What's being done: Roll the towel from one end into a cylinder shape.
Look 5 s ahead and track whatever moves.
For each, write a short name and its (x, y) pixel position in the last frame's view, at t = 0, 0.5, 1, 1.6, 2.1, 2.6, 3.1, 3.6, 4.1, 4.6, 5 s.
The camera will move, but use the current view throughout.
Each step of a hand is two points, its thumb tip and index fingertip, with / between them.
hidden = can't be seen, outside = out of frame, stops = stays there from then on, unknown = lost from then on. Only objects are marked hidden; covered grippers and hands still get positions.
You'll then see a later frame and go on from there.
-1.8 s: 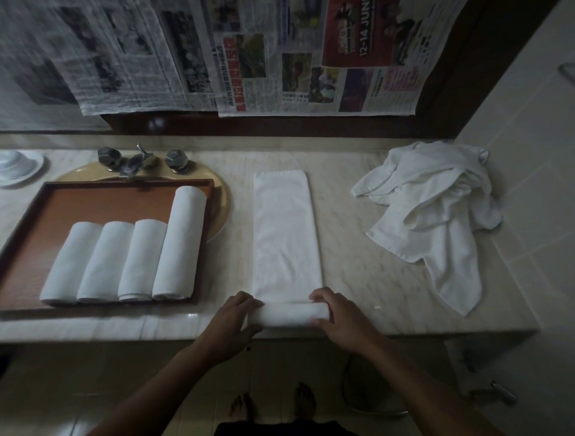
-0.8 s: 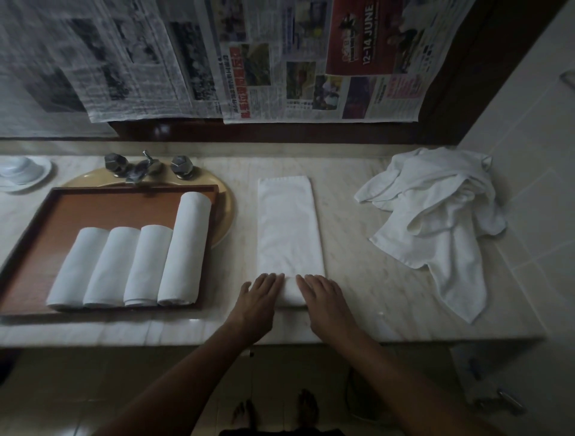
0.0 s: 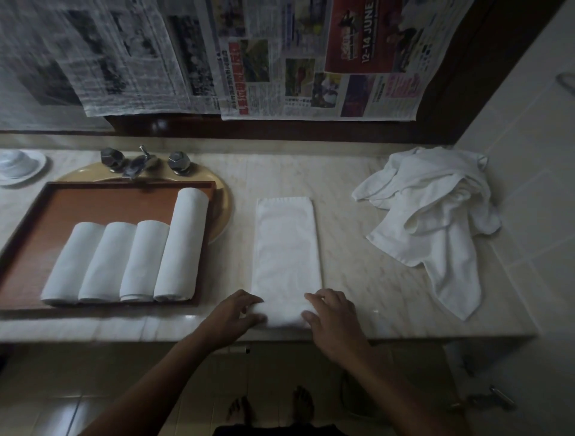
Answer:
white hand towel: (286, 267) (286, 258) (284, 282) (281, 283) (283, 280) (283, 283) (278, 277) (277, 273) (279, 305) (279, 310) (278, 301)
left hand: (267, 316)/(264, 303) (271, 329)/(278, 289) (253, 371)/(268, 324) (260, 336)/(267, 306) (282, 335)/(279, 300) (290, 313)/(280, 293) (287, 310)/(274, 296) (287, 306)/(273, 294) (267, 359)/(269, 326) (260, 338)/(257, 312) (257, 319)/(253, 304)
right hand: (306, 311)/(306, 296) (300, 319)/(294, 279) (304, 343)/(297, 314) (294, 346)/(290, 316) (293, 321)/(293, 299) (272, 263)/(261, 249) (291, 252)/(291, 238) (300, 322)/(287, 293) (321, 364)/(294, 322) (302, 335)/(296, 307) (300, 327)/(289, 303)

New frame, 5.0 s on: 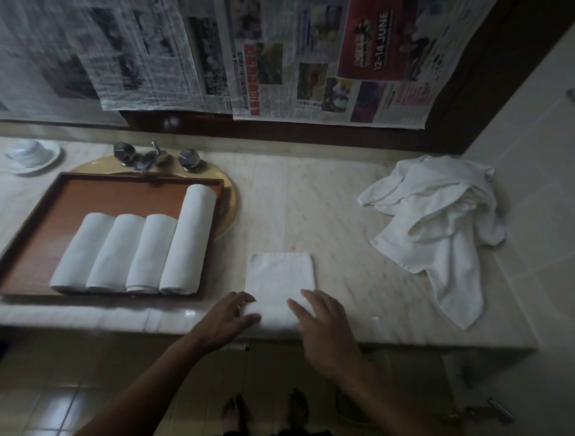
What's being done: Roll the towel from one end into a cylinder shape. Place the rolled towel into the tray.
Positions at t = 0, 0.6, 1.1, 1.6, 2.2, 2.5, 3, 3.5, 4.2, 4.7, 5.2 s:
white hand towel: (280, 299) (280, 286) (282, 316) (271, 300) (274, 298) (268, 289) (165, 246) (12, 238) (30, 254) (23, 254) (21, 255)
left hand: (259, 315)/(255, 302) (256, 329)/(267, 283) (269, 339)/(272, 309) (263, 301)/(251, 282) (271, 280)/(262, 281) (256, 283)/(241, 271) (118, 255)/(108, 239) outside outside outside outside
right hand: (301, 326)/(291, 301) (296, 315)/(283, 274) (292, 339)/(295, 302) (297, 328)/(284, 284) (288, 314)/(278, 278) (272, 309)/(288, 258) (175, 247)/(183, 222) outside/(30, 192) outside/(28, 215) outside/(12, 213) (7, 232)/(15, 209)

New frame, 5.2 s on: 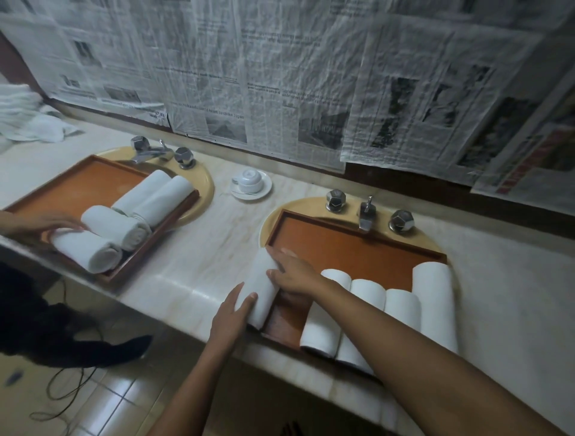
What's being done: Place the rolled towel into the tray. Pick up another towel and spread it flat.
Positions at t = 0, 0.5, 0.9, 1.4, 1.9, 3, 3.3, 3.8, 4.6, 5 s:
white hand towel: (260, 288) (265, 274) (264, 288) stops
left hand: (253, 292)/(244, 281) (280, 281)/(267, 263) (417, 289)/(421, 278) outside outside outside outside outside outside outside
right hand: (270, 271)/(270, 245) (361, 283)/(355, 270) (508, 338)/(502, 322) outside outside outside outside outside outside outside

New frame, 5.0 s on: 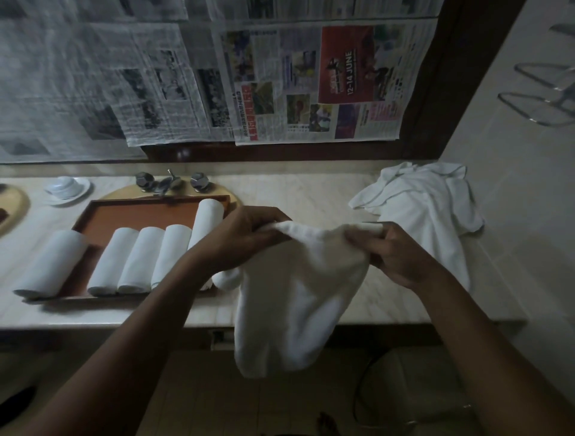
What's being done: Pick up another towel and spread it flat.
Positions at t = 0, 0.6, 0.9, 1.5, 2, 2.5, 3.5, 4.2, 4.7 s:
white hand towel: (296, 292) (296, 292) (294, 289) (274, 278) (277, 306) (304, 337) (309, 237) (304, 221) (305, 217)
left hand: (285, 232)/(291, 232) (222, 243)/(217, 243) (272, 280)/(266, 252) (261, 218)/(271, 228) (216, 245)/(231, 250) (237, 322)/(232, 335) (254, 150)/(250, 157) (263, 176)/(258, 171) (273, 184)/(267, 175)
right hand: (349, 234)/(337, 235) (368, 227)/(362, 231) (338, 223)/(328, 219) (306, 274)/(314, 276) (323, 289)/(338, 285) (365, 334)/(383, 338) (347, 152)/(354, 157) (332, 178)/(344, 174) (332, 180)/(339, 175)

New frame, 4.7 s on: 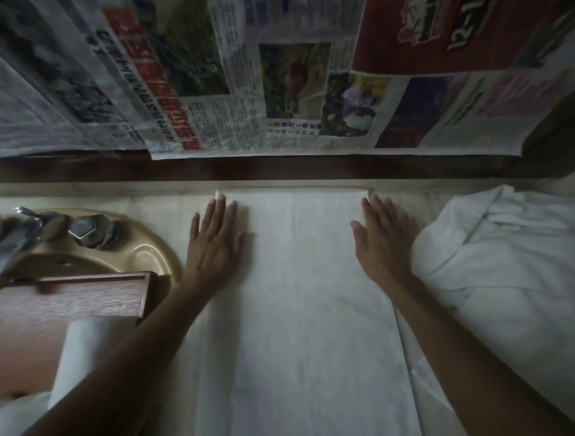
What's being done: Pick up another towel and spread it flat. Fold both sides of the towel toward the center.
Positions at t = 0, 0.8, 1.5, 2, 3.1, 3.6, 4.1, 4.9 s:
white hand towel: (304, 310) (303, 360) (306, 408) (303, 425) (303, 434) (299, 393) (328, 391) (275, 387)
left hand: (242, 231)/(232, 204) (236, 339)/(226, 303) outside outside outside (413, 397)/(391, 378) (420, 387)/(418, 389) (241, 399)/(241, 413)
right hand: (357, 222)/(368, 202) (389, 329)/(399, 300) outside outside (414, 334)/(405, 316) (359, 223)/(365, 212) (383, 198)/(378, 199) (241, 212)/(252, 215)

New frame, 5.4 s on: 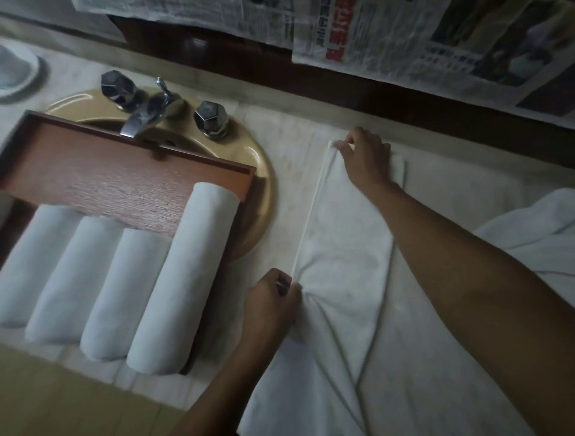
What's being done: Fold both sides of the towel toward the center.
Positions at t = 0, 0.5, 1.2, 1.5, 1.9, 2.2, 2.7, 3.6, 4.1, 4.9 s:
white hand towel: (332, 283) (339, 284) (330, 293) (331, 290) (328, 294) (332, 298) (327, 300) (320, 289) (320, 298) (322, 307)
left hand: (296, 283)/(292, 289) (305, 282)/(301, 290) (295, 283)/(288, 294) (292, 296)/(278, 307) (287, 293)/(274, 304) (297, 311)/(288, 315) (279, 318)/(264, 323) (269, 337)/(254, 343) (265, 405)/(238, 409) (253, 392)/(232, 393)
right hand: (340, 140)/(349, 147) (333, 196)/(328, 174) (324, 229)/(318, 210) (331, 214)/(322, 197) (319, 230)/(315, 210) (321, 227)/(316, 202) (306, 250)/(306, 221) (311, 227)/(313, 196) (298, 263)/(303, 227) outside

